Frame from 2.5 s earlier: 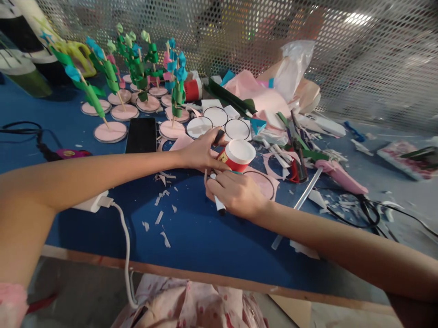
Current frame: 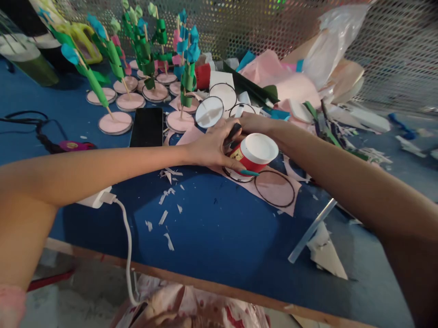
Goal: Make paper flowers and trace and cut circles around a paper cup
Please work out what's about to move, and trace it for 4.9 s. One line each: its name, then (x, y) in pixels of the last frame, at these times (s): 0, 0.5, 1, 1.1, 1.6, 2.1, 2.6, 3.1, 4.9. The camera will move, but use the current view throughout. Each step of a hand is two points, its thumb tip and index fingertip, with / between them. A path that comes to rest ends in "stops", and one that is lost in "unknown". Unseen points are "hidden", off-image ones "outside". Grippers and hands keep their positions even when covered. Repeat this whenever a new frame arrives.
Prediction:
white marker pen: hidden hidden (300, 146) (305, 156) (300, 212) (239, 211) (217, 193) (211, 198) hidden
black marker cap: (233, 136) (233, 133) (233, 132) (233, 131) (232, 132) (231, 134) (231, 133) (231, 134) (239, 121)
left hand: (246, 175)/(244, 134) (248, 174)/(245, 133) (246, 172)/(235, 139) (245, 173)/(234, 138) (245, 173)/(232, 139) (244, 172)/(231, 140) (243, 172)/(230, 140) (242, 173)/(230, 140) (258, 167)/(238, 127)
right hand: (218, 127)/(229, 130) (229, 126)/(241, 125) (271, 136)/(282, 157) (275, 139)/(288, 162) (270, 193)/(293, 217) (228, 198)/(233, 209) (210, 180)/(213, 185) (211, 188)/(209, 185) unknown

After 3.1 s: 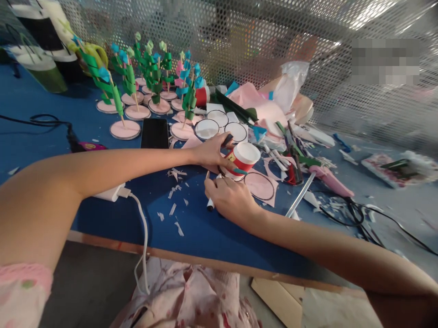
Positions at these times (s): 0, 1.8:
black marker cap: (227, 141) (234, 132)
left hand: (236, 172)/(226, 146) (249, 165)/(233, 136)

